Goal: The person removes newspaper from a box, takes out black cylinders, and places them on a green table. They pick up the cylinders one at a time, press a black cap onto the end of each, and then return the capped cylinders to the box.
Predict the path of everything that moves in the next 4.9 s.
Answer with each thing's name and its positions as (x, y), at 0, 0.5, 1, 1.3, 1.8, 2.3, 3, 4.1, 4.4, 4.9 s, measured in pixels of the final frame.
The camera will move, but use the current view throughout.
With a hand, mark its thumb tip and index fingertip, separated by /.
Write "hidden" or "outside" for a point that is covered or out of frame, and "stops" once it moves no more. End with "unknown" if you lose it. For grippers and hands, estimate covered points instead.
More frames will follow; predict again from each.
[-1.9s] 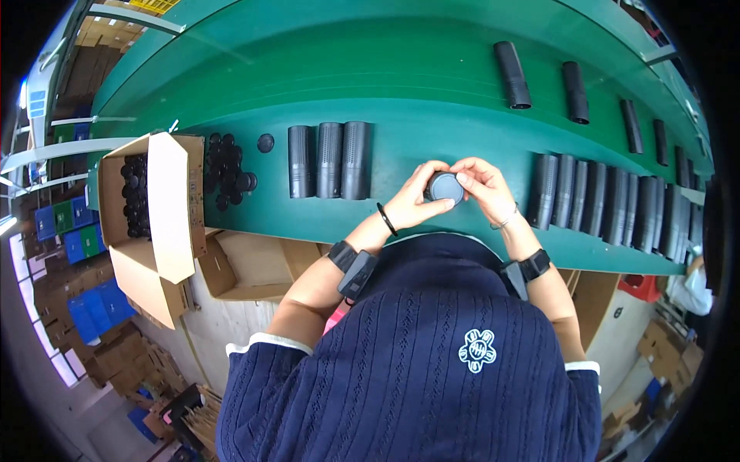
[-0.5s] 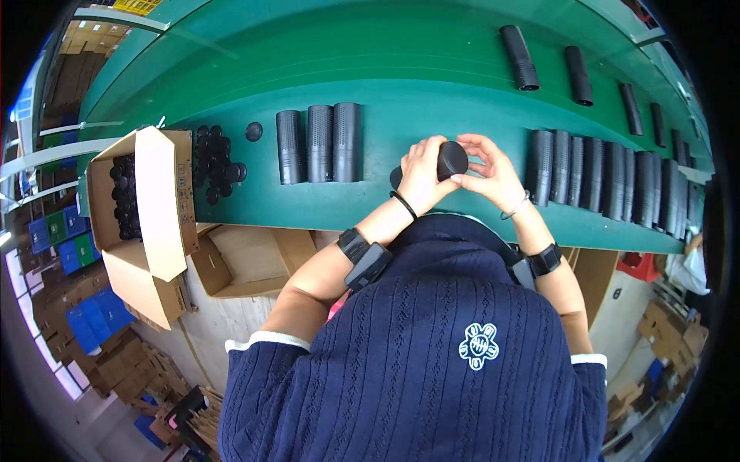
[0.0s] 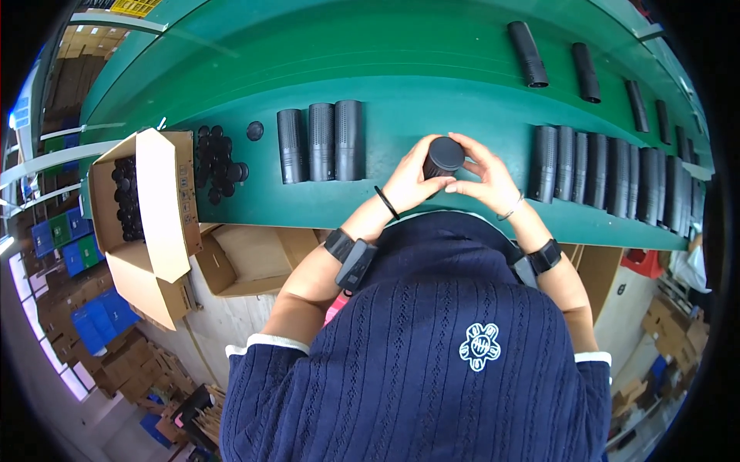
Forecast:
black perforated cylinder: (439, 165) (438, 169) (441, 163) (445, 162) (447, 149) (446, 161) (409, 185) (242, 202) (232, 204) (266, 198)
round black cap: (446, 154) (443, 164) (444, 158) (451, 156) (457, 138) (456, 154) (453, 178) hidden hidden hidden
round black cap: (254, 131) (254, 131) (254, 131) (254, 131) (254, 131) (254, 131) (254, 131) (254, 131) (260, 130) (295, 140)
left hand: (452, 181)/(444, 139) (450, 188)/(444, 146) (452, 180)/(445, 141) (455, 182)/(449, 138) (458, 160)/(451, 122) (463, 179)/(460, 137) (456, 199)/(443, 167) (254, 200)/(238, 188) (240, 201)/(233, 185) (278, 206)/(279, 164)
right hand: (450, 185)/(451, 138) (444, 191)/(448, 142) (442, 182)/(448, 137) (451, 182)/(455, 134) (455, 157)/(460, 120) (465, 172)/(460, 136) (457, 189)/(453, 164) (250, 129)/(252, 119) (267, 117)/(268, 113) (305, 128)/(296, 118)

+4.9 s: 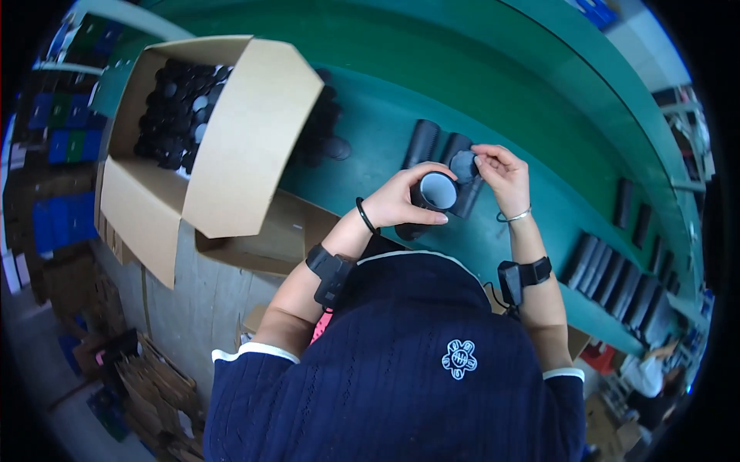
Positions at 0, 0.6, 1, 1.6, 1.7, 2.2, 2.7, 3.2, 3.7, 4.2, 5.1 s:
black perforated cylinder: (425, 206) (514, 241) (522, 232) (519, 223) (516, 221) (518, 227) stops
round black cap: (465, 165) (547, 215) (550, 220) (567, 227) (558, 230) (534, 230) (534, 226) (533, 228) stops
left hand: (444, 221)/(455, 182) (524, 260)/(541, 226) (534, 252)/(548, 220) (529, 245)/(542, 212) (524, 242)/(538, 207) (517, 245)/(533, 212) (531, 246)/(533, 213) (530, 243)/(533, 217) stops
right hand: (478, 161)/(474, 147) (555, 224)/(558, 218) (561, 232)/(562, 206) (579, 242)/(568, 209) (568, 243)/(564, 213) (529, 248)/(541, 217) (529, 245)/(542, 217) (528, 248)/(540, 219) (524, 248)/(538, 218) (519, 248)/(533, 219) (527, 248)/(536, 216)

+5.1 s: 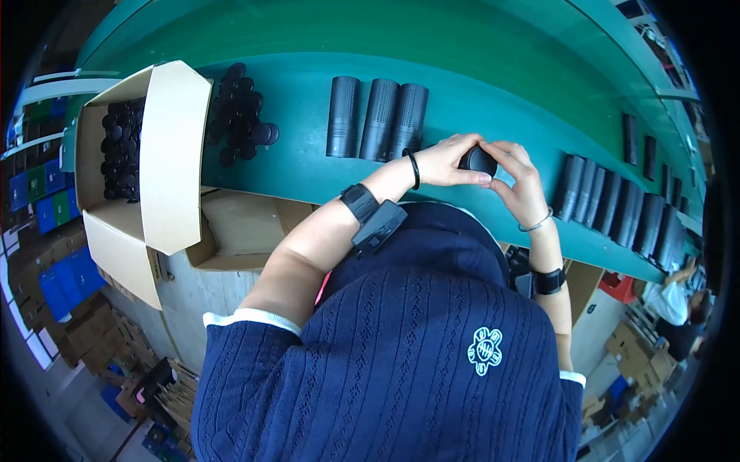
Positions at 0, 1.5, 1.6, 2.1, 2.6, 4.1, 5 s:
black perforated cylinder: (468, 165) (465, 170) (465, 170) (469, 162) (473, 153) (632, 91) (632, 91)
black perforated cylinder: (409, 120) (409, 120) (409, 120) (409, 120) (409, 120) (491, 148) (551, 68)
round black cap: (482, 163) (471, 169) (469, 169) (465, 163) (475, 182) hidden hidden
left hand: (486, 182)/(485, 149) (480, 179)/(484, 142) (479, 181)/(482, 139) (478, 180)/(472, 134) (443, 100)/(460, 110) (473, 178)/(475, 140) (404, 119)/(373, 76)
right hand: (487, 185)/(486, 145) (480, 168)/(477, 146) (480, 163)/(472, 147) (478, 156)/(470, 149) (481, 163)/(477, 139) (482, 156)/(480, 147) (543, 91)/(562, 92)

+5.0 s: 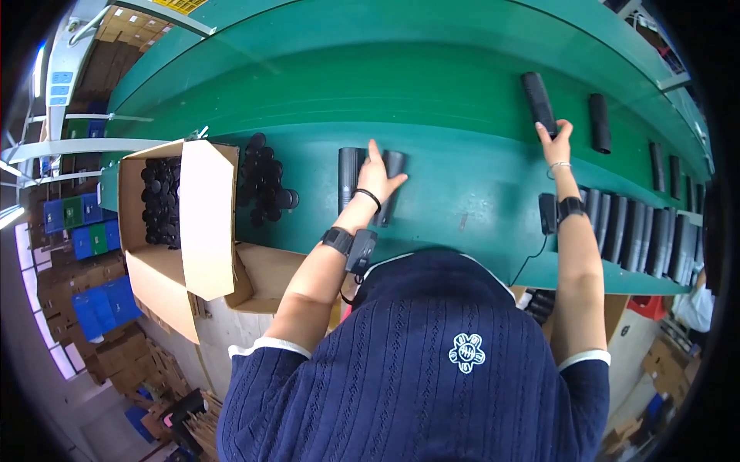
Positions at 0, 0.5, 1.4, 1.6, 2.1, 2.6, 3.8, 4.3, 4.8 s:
black perforated cylinder: (388, 185) (447, 197) (447, 182) (444, 187) (504, 97) (541, 93) stops
black perforated cylinder: (349, 178) (349, 178) (349, 178) (349, 178) (352, 185) (420, 190) (450, 79) (430, 88) (447, 76)
left hand: (405, 179)/(375, 141) (452, 218)/(455, 178) (440, 198)/(438, 164) (427, 200)/(431, 165) (372, 173)/(340, 148) (429, 209)/(430, 173) (330, 202)/(333, 196) (320, 206)/(323, 201) (322, 208)/(325, 203)
right hand: (539, 127)/(559, 123) (471, 183)/(467, 182) (465, 201)/(470, 171) (468, 208)/(467, 176) (510, 123)/(521, 103) (452, 167)/(448, 167) (461, 111)/(466, 84) (430, 119)/(454, 92) (442, 108)/(469, 91)

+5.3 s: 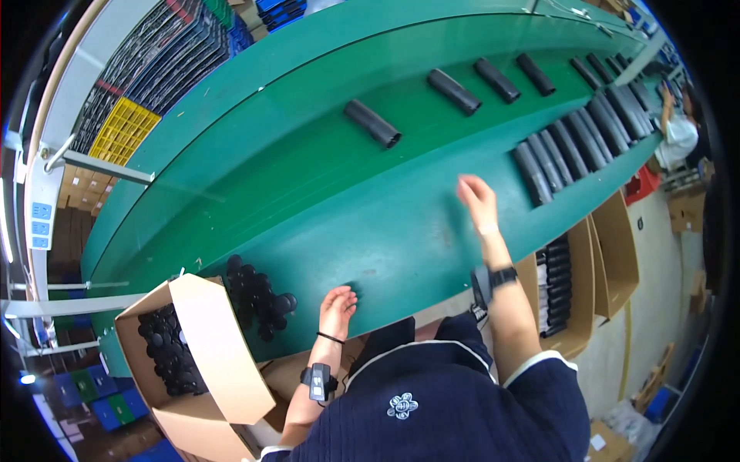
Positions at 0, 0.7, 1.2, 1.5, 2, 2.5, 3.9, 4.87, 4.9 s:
bunch of black cylinders: hidden (529, 251) (529, 251) (529, 251) (529, 255) (556, 258) stops
left hand: (345, 293)/(347, 288) (551, 296)/(550, 296) (535, 251)/(531, 246) (525, 236)/(523, 220) (532, 246)/(527, 239) (561, 258)/(554, 249) (558, 242)/(549, 231) (560, 235)/(549, 240) (560, 235)/(550, 241)
right hand: (461, 184)/(459, 180) (539, 359)/(539, 359) (536, 310)/(536, 308) (518, 274)/(519, 272) (529, 265)/(526, 264) (554, 263)/(554, 264) (552, 262)/(556, 277) (562, 272)/(556, 273) (561, 273)/(555, 273)

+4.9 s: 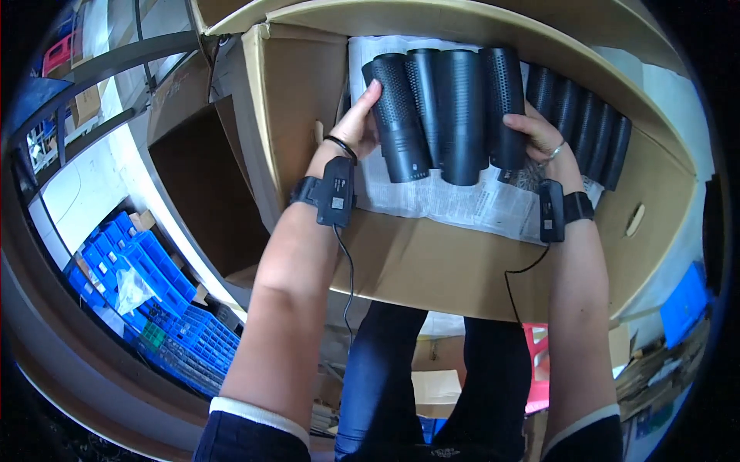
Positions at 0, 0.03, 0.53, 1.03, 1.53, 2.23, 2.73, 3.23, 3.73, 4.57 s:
bunch of black cylinders: (445, 115) (448, 114) (445, 111) (457, 145) (461, 144) (435, 132) (442, 119) (436, 120) (456, 134) outside
left hand: (372, 78)/(392, 86) (373, 77)/(398, 86) (358, 77)/(389, 88) (350, 122)/(405, 113) (403, 123)/(435, 125) (399, 103)/(373, 91) (383, 89)/(374, 92) (383, 103)/(386, 95) (414, 129)/(403, 100) outside/(391, 446)
right hand: (504, 112)/(500, 87) (504, 112)/(498, 91) (519, 118)/(495, 108) (530, 166)/(503, 136) (508, 159)/(481, 131) (472, 162)/(455, 131) (487, 154)/(468, 127) (493, 151)/(467, 129) (517, 169)/(488, 140) outside

